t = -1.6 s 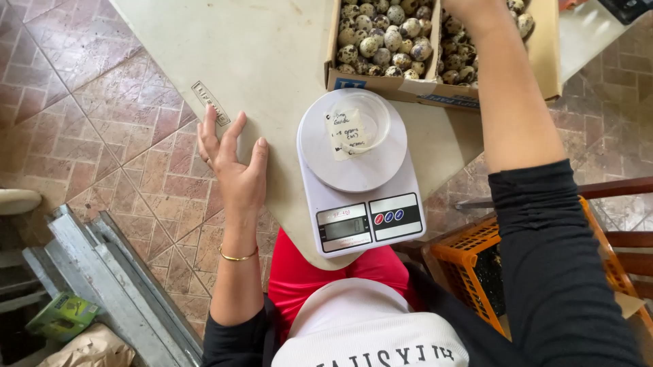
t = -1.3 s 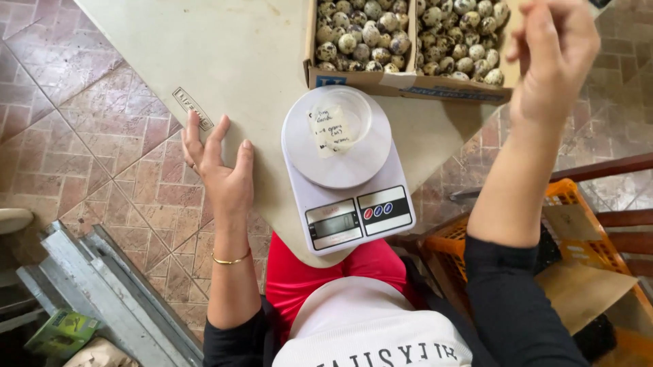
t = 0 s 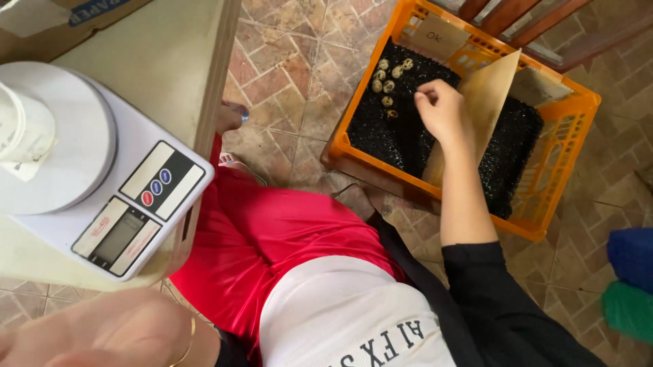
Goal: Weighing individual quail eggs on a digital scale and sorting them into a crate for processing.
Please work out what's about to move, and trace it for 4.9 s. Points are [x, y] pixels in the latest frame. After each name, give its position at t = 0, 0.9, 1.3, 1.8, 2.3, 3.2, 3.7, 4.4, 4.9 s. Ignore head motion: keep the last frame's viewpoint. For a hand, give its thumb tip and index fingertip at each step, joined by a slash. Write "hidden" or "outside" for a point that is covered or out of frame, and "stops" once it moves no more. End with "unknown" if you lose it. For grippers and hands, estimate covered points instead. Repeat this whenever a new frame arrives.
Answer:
handful of speckled quail eggs: [386, 92] [386, 92] [399, 94] [414, 97] [427, 99] hidden hidden [345, 202] [350, 200]
right hand: [417, 96]/[418, 92] [397, 124]/[421, 103] [398, 127]/[410, 103] [398, 124]/[410, 106] [409, 121]/[415, 108] [334, 205]/[337, 195] [330, 214]/[327, 200] [333, 217]/[339, 199] [345, 210]/[340, 198]

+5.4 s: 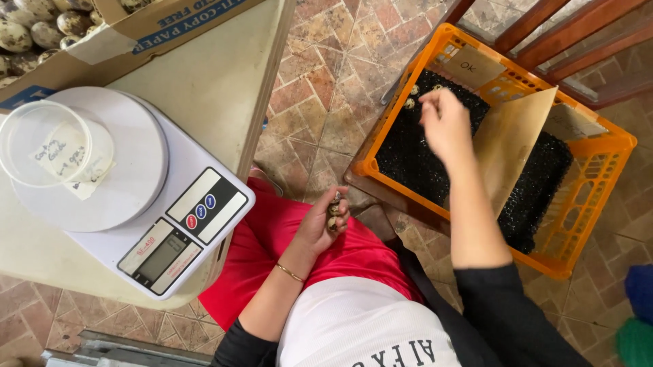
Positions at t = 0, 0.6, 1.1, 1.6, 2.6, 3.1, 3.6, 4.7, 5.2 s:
handful of speckled quail eggs: [335, 213] [331, 214] [335, 214] [332, 211] [340, 226] [295, 247] [299, 246] stops
cream quail egg with dark blotches: hidden hidden hidden hidden hidden [230, 74] [58, 67] [89, 144] [63, 132]
left hand: [332, 187]/[345, 189] [334, 188]/[347, 187] [338, 190]/[346, 181] [331, 188]/[346, 183] [336, 200]/[350, 199] [294, 226]/[315, 225] [297, 223]/[319, 221] stops
right hand: [428, 106]/[420, 103] [407, 106]/[416, 84] [412, 99]/[415, 85] [451, 79]/[445, 72] [451, 73]/[447, 63] [206, 118]/[178, 73] [38, 101]/[28, 67] [62, 162]/[54, 148] [112, 33]/[137, 46]

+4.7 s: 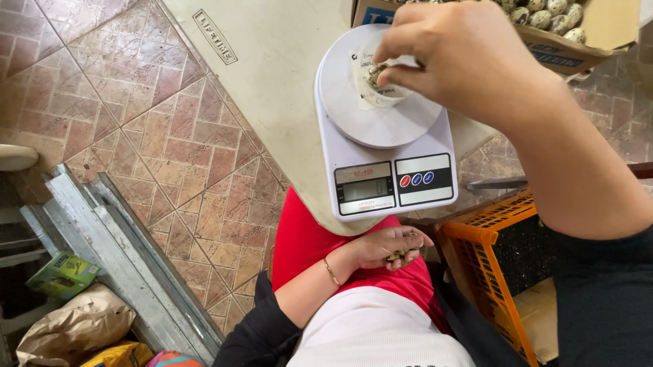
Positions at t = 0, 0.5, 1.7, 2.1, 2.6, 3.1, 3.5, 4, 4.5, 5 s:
cream quail egg with dark blotches: [377, 74] [374, 56] stops
right hand: [382, 78]/[387, 66] [495, 29]/[491, 45] [480, 43]/[475, 54] stops

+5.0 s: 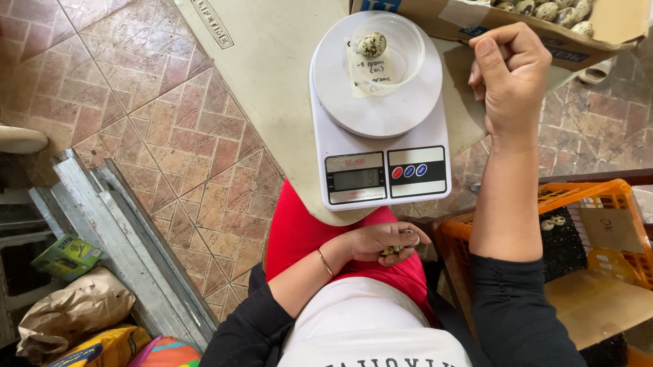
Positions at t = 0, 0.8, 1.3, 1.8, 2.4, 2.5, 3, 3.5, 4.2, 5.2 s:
handful of speckled quail eggs: [394, 247] [247, 126] [264, 71] [269, 68] [263, 70] stops
left hand: [416, 237]/[428, 243] [237, 118]/[271, 97] [259, 31]/[272, 26] [250, 21]/[280, 23] [259, 30]/[278, 28] [260, 31]/[278, 27] [263, 31]/[279, 28] [263, 32]/[279, 30] [265, 33]/[279, 29] [258, 33]/[278, 31]

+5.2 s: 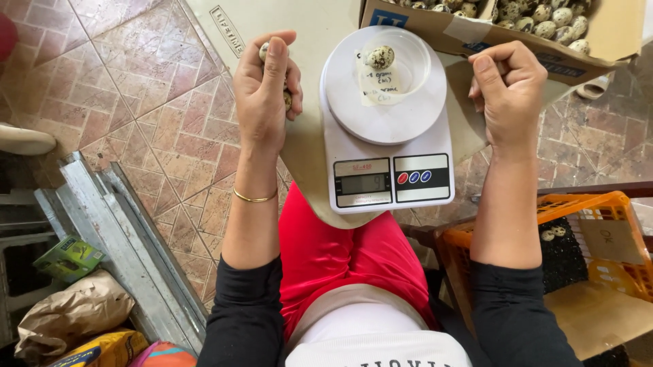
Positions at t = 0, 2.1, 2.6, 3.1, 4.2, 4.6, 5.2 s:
tan finely speckled quail egg: hidden hidden hidden hidden [376, 71] [385, 68] [392, 62]
left hand: [276, 43]/[294, 42] [271, 41]/[294, 46] [270, 44]/[293, 46] [268, 38]/[291, 44] [270, 39]/[291, 45] [264, 42]/[287, 41] [262, 43]/[285, 40]

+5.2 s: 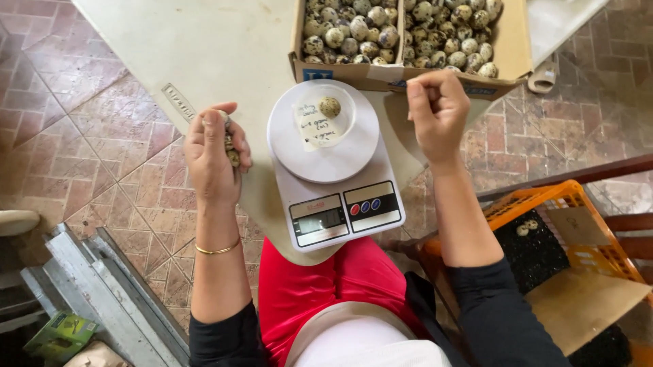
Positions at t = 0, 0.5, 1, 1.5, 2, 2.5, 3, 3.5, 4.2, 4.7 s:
handful of speckled quail eggs: [230, 145] [229, 142] [229, 143] [230, 143] [230, 142] [231, 144] [233, 146] [248, 163] stops
left hand: [209, 113]/[232, 105] [207, 114]/[232, 106] [208, 115]/[231, 106] [211, 113]/[234, 106] [210, 113]/[233, 106] [210, 113]/[233, 106] [221, 115]/[240, 114] [232, 134]/[248, 127] [240, 137]/[256, 133] [235, 139]/[254, 133]
right hand: [414, 81]/[411, 84] [392, 92]/[391, 102] [386, 95]/[388, 107] [382, 97]/[385, 108] [381, 97]/[383, 108] [382, 97]/[384, 107] [385, 103]/[388, 114] [389, 122]/[388, 132] [398, 117]/[397, 129] [397, 119]/[396, 130]

